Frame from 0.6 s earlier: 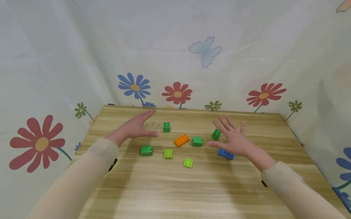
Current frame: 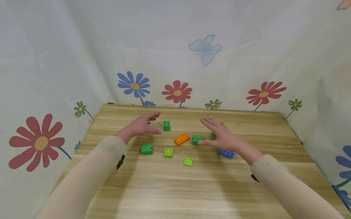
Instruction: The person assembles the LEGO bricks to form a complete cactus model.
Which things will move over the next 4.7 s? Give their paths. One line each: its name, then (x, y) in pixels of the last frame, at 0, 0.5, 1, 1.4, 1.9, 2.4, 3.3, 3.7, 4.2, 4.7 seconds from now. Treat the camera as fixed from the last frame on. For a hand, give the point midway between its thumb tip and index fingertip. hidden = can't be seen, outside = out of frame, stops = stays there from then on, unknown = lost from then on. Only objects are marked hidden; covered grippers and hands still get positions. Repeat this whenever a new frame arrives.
orange 2x4 brick: (182, 139) (182, 139) (182, 139) (182, 139) (181, 138) (181, 137) (175, 122) (172, 121) stops
right hand: (197, 130) (187, 132) (180, 134) (177, 134) (176, 136) (177, 136) (170, 123) (168, 122) stops

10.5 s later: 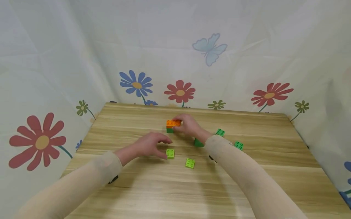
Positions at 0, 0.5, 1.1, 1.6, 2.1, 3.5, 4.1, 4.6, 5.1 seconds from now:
lime green 2x2 brick: (170, 154) (170, 154) (170, 152) (166, 136) (167, 125) (170, 121) stops
left hand: (167, 149) (167, 153) (167, 151) (163, 136) (165, 125) (167, 120) stops

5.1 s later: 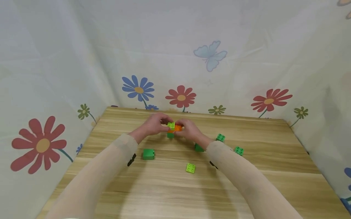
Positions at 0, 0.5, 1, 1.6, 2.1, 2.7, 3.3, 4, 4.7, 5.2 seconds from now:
right hand: (170, 128) (171, 129) (171, 129) (171, 128) (174, 127) (191, 126) (216, 141) (219, 156) (227, 158) (229, 159)

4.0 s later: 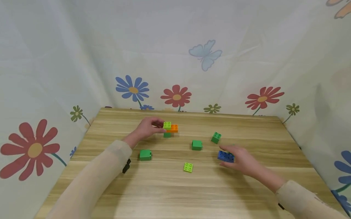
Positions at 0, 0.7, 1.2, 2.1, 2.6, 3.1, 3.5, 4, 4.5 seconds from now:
blue 2x4 brick: (226, 157) (226, 157) (226, 157) (225, 157) (212, 143) (188, 129) (177, 124) (172, 122) (169, 123)
right hand: (216, 154) (223, 156) (225, 156) (224, 156) (211, 143) (188, 130) (177, 125) (171, 123) (168, 123)

